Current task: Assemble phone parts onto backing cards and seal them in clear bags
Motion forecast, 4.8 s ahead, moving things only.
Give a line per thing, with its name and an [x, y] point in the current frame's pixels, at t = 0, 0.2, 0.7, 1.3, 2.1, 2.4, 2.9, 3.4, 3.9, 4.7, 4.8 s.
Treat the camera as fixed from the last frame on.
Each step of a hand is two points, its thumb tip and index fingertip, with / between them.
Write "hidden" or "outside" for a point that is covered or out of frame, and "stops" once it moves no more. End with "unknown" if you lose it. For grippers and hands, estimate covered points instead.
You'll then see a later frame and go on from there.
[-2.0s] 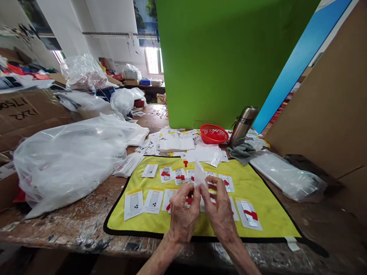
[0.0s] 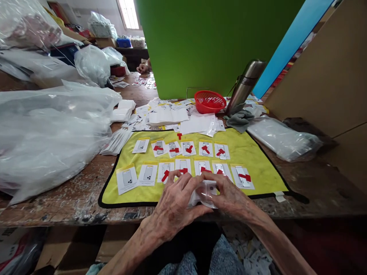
clear zip bag: [204, 195] [206, 198] [201, 206] [194, 201] [191, 197] [191, 202] [190, 206] [187, 208] [182, 213] [183, 211] [187, 215]
backing card with phone parts and red tab: [243, 176] [243, 176] [243, 176] [242, 177] [231, 195] [222, 211] [196, 206] [185, 209] [178, 217] [183, 216] [187, 220]
left hand: [210, 206]/[206, 180] [208, 212]/[206, 184] [203, 213]/[204, 191] [197, 213]/[190, 185] [201, 208]/[194, 182] [203, 219]/[197, 183] [203, 221]/[195, 184] [203, 226]/[198, 187] [193, 209]/[190, 196] [189, 181]/[182, 191] [190, 182]/[182, 192]
right hand: [197, 191]/[196, 191] [194, 192]/[194, 197] [198, 203]/[195, 198] [243, 175]/[248, 179] [229, 191]/[236, 193] [217, 203]/[220, 205] [210, 197]/[217, 200] [190, 199]/[192, 199] [183, 208]/[185, 208] [198, 192]/[191, 190] [201, 188]/[193, 186]

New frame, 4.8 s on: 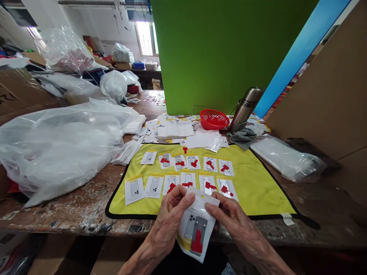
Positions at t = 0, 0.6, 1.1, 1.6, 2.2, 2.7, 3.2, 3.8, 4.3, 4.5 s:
clear zip bag: [197, 224] [253, 189] [247, 186] stops
backing card with phone parts and red tab: [195, 231] [254, 191] [249, 193] stops
clear zip bag: hidden [205, 139] [204, 139] [201, 143] [198, 157] [207, 169] [205, 187] [194, 188] [201, 205] [202, 208]
left hand: [197, 195]/[188, 205] [199, 142]/[195, 141] [197, 141]/[196, 142] [206, 146]/[201, 156] [199, 164]/[198, 173] [195, 159]/[196, 169] [213, 210]/[205, 171] [197, 195]/[193, 179] [209, 227]/[204, 186] [204, 219]/[205, 194]
right hand: [207, 202]/[199, 200] [257, 174]/[258, 177] [209, 140]/[211, 145] [198, 151]/[205, 161] [206, 162]/[205, 163] [208, 171]/[210, 181] [198, 184]/[207, 191] [231, 184]/[228, 188] [193, 197]/[196, 204] [193, 198]/[193, 205]

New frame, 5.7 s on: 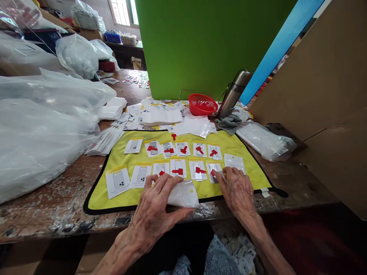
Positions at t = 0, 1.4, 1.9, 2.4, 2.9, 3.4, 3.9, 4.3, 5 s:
clear zip bag: [183, 195] [187, 191] [186, 191] [186, 196] [182, 213] [184, 207] [171, 197] [192, 207] [181, 240]
backing card with phone parts and red tab: [214, 173] [192, 188] [184, 190] [182, 198] [176, 213] [179, 209] [168, 201] [169, 219] [171, 262]
left hand: [188, 205]/[184, 181] [189, 204]/[189, 177] [189, 203]/[189, 177] [191, 206]/[194, 180] [184, 183]/[180, 188] [188, 186]/[181, 192] [184, 205]/[180, 228] [185, 221]/[183, 241] [186, 210]/[178, 210]
right hand: [218, 172]/[222, 176] [192, 190]/[200, 183] [187, 189]/[202, 188] [182, 191]/[188, 193] [188, 192]/[191, 192] [186, 190]/[198, 196] [187, 202]/[195, 209] [188, 208]/[196, 216] [175, 228]/[190, 224]

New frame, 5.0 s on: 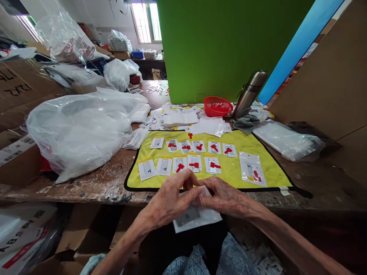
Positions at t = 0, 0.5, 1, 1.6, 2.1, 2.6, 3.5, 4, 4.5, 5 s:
clear zip bag: [197, 211] [191, 191] [190, 203] [187, 235] [189, 232] [191, 217] [193, 201] [223, 176] [232, 174] [261, 166]
backing card with phone parts and red tab: [190, 215] [189, 192] [186, 211] [182, 237] [183, 235] [186, 220] [193, 205] [221, 182] [229, 180] [260, 170]
left hand: [201, 189]/[194, 189] [205, 191]/[185, 200] [195, 203]/[194, 219] [192, 202]/[191, 210] [197, 200]/[191, 211] [194, 194]/[188, 205] [202, 183]/[195, 190] [218, 166]/[210, 171] [223, 167]/[215, 172] [209, 129]/[205, 129]
right hand: [192, 202]/[204, 203] [200, 188]/[208, 198] [199, 200]/[198, 205] unknown

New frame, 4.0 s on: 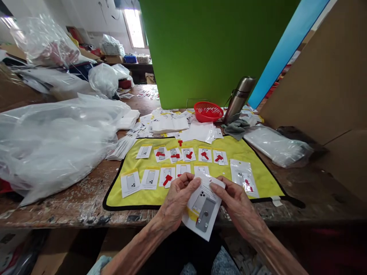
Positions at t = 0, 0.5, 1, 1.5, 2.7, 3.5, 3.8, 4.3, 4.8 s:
clear zip bag: [203, 205] [213, 201] [251, 181] stops
backing card with phone parts and red tab: [202, 209] [210, 207] [250, 185] [246, 186] stops
clear zip bag: hidden hidden [202, 132] [202, 132] [212, 154] [201, 171] [200, 173] [196, 180] [189, 183]
left hand: [204, 182]/[197, 186] [209, 183]/[202, 188] [199, 136]/[195, 136] [196, 134]/[195, 134] [203, 160]/[196, 169] [198, 173]/[194, 175] [192, 165]/[191, 162] [196, 178]/[191, 165] [198, 192]/[193, 175]
right hand: [211, 186]/[206, 186] [216, 185]/[210, 186] [253, 166]/[254, 162] [215, 145]/[219, 139] [203, 161]/[217, 169] [206, 172]/[202, 174] [207, 176]/[199, 169] [201, 180]/[195, 179] [212, 170]/[212, 176]

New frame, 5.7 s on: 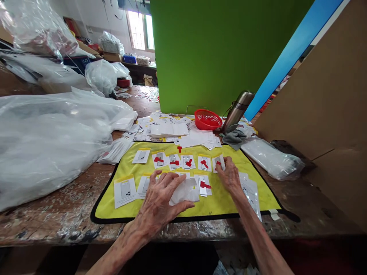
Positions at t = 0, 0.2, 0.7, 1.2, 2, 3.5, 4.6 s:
clear zip bag: [185, 191] [185, 186] [186, 194] [192, 193] [186, 214] [232, 192] [242, 192]
backing card with phone parts and red tab: [218, 163] [220, 173] [208, 196] [190, 195] [180, 219] [232, 196] [238, 198]
clear zip bag: hidden hidden hidden hidden hidden [199, 138] [203, 159]
left hand: [193, 201]/[187, 177] [193, 199]/[186, 175] [197, 209]/[197, 180] [198, 207]/[196, 179] [194, 192]/[189, 199] [193, 141]/[190, 140] [211, 160]/[200, 169]
right hand: [220, 164]/[220, 161] [216, 173]/[214, 173] [205, 196]/[205, 194] [200, 192]/[211, 200] [193, 203]/[194, 206] [245, 180]/[245, 181] [198, 165]/[205, 175]

